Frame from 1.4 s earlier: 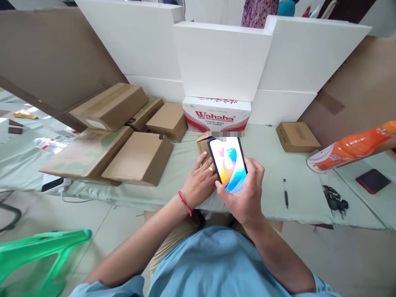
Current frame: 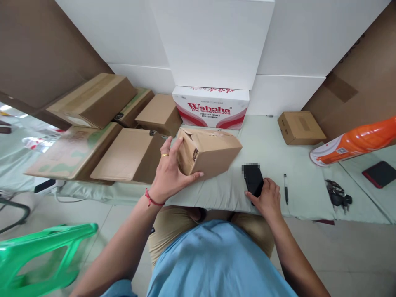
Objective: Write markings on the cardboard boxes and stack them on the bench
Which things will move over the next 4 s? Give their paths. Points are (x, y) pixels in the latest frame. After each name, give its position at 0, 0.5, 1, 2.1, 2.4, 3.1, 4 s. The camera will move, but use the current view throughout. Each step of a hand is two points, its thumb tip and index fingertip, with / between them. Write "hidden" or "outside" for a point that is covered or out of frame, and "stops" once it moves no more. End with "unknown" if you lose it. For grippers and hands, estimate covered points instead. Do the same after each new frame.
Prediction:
taped brown cardboard box: (208, 153) (126, 105) (140, 100) stops
small flat cardboard box with round logo: (301, 128) (301, 128) (301, 128) (275, 142) (277, 143) (251, 142) (208, 168)
left hand: (202, 173)/(184, 144) (104, 119)/(119, 122) (151, 124)/(131, 119) (202, 185)/(201, 179) (202, 185)/(201, 179) (207, 169)/(206, 166) (202, 192)/(187, 168)
right hand: (248, 190)/(262, 179) (249, 189)/(261, 179) (247, 190)/(261, 179) (278, 142)/(281, 136) (284, 140)/(293, 136) (262, 144)/(266, 147) (235, 183)/(236, 180)

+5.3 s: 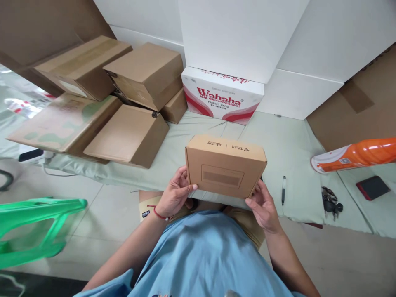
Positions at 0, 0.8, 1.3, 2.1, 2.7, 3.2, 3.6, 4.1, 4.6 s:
small flat cardboard box with round logo: (225, 167) (228, 167) (217, 173) (219, 177) (219, 176) (219, 173) stops
black and white marker pen: (283, 191) (283, 191) (283, 191) (285, 192) (278, 173) (248, 172) stops
left hand: (198, 184)/(193, 166) (193, 179)/(195, 167) (192, 178)/(190, 160) (222, 183)/(225, 174) (222, 179)/(226, 169) stops
right hand: (248, 198)/(254, 177) (252, 193)/(253, 178) (248, 195)/(242, 183) (281, 188)/(285, 189) (279, 171)/(276, 169) (237, 165)/(237, 165) (235, 164)/(235, 164) (238, 166)/(237, 167) (239, 165)/(239, 165)

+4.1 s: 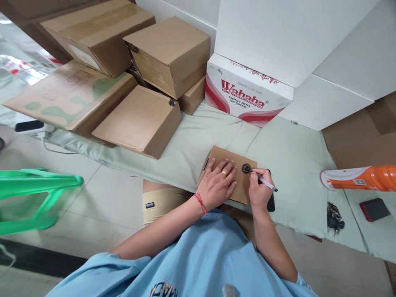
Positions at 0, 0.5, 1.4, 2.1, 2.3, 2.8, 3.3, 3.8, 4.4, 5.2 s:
black smartphone: (271, 196) (271, 196) (271, 196) (271, 196) (271, 196) (270, 188) (280, 196) (269, 192) (273, 190) (278, 195)
small flat cardboard box with round logo: (230, 175) (230, 175) (230, 175) (230, 175) (230, 175) (230, 174) (230, 172) (226, 169) (233, 173) (222, 170)
black and white marker pen: (265, 181) (263, 180) (260, 182) (292, 198) (300, 204) stops
left hand: (236, 182)/(238, 170) (236, 181)/(238, 169) (236, 181)/(237, 169) (237, 192)/(237, 172) (230, 202)/(236, 179) (227, 200)/(235, 179) (233, 196)/(239, 177) (233, 194)/(238, 179) (233, 199)/(239, 177) (208, 177)/(198, 165)
right hand: (253, 171)/(251, 171) (255, 171)/(254, 170) (249, 174)/(247, 175) (289, 198)/(291, 203) (269, 194)/(277, 191) (254, 193)/(271, 188) (250, 196)/(270, 189) (238, 188)/(261, 180) (260, 193)/(277, 190) (239, 192)/(240, 176)

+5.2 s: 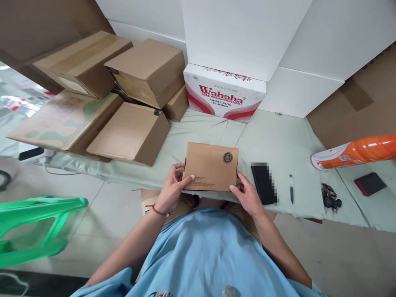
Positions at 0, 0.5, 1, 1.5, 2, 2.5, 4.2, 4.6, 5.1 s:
small flat cardboard box with round logo: (212, 167) (165, 147) (109, 124) (113, 124) (201, 168) (223, 175) (216, 173) (230, 170) (231, 166)
right hand: (230, 185)/(231, 171) (239, 183)/(235, 183) (248, 184)/(245, 185) (243, 182)/(240, 184) (248, 182)/(244, 184) (262, 186)/(258, 182) (249, 198)/(247, 183) (251, 191)/(256, 170) (271, 180)/(257, 186)

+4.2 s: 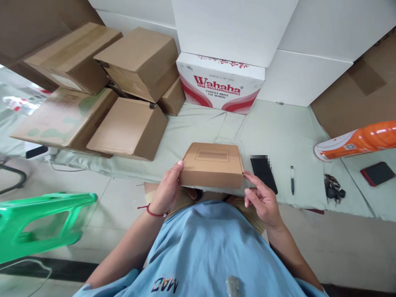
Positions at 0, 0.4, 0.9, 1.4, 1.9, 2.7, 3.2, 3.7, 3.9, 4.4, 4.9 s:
small flat cardboard box with round logo: (212, 166) (227, 162) (229, 159) (223, 176) (224, 167) stops
black and white marker pen: (292, 180) (292, 180) (292, 180) (292, 180) (292, 174) (271, 166) (252, 159) (249, 158) (250, 159) (251, 159) (254, 162)
left hand: (185, 161)/(194, 164) (204, 184)/(199, 161) (196, 175)/(198, 164) (190, 169)/(193, 173) (217, 186)/(218, 176) (227, 192)/(238, 174) (229, 190)/(239, 172) stops
right hand: (246, 189)/(244, 174) (248, 182)/(255, 162) (269, 171)/(256, 178) (251, 177)/(247, 172) (290, 176)/(294, 174) (266, 161)/(268, 163) (245, 154)/(244, 155) (242, 154)/(242, 155) (242, 155)/(241, 157) (244, 154)/(244, 154) (248, 159)/(248, 160)

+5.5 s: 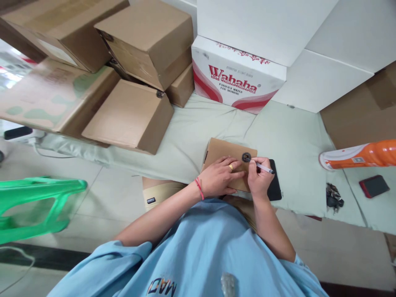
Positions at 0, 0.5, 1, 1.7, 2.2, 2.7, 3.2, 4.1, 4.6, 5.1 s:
black smartphone: (274, 181) (274, 181) (268, 177) (266, 170) (247, 166) (252, 161) (260, 171) (264, 180) (264, 180) (260, 173)
small flat cardboard box with round logo: (230, 165) (228, 165) (226, 163) (225, 161) (221, 157) (222, 161) (228, 163) (318, 121) (325, 125) (325, 125)
black and white marker pen: (263, 167) (305, 168) (297, 190) stops
left hand: (236, 192)/(245, 174) (235, 192)/(243, 174) (235, 189)/(243, 170) (236, 187)/(243, 169) (236, 182)/(240, 171) (212, 174)/(210, 155) (198, 167)/(194, 161) (204, 185)/(205, 180) (158, 172)/(157, 165) (146, 146)/(135, 128)
right hand: (253, 161)/(251, 162) (299, 164)/(296, 168) (266, 180)/(276, 178) (252, 174)/(271, 172) (234, 170)/(254, 166) (240, 167)/(261, 163) (255, 173)/(265, 168) (314, 145)/(342, 130) (302, 142)/(314, 131) (260, 173)/(258, 171)

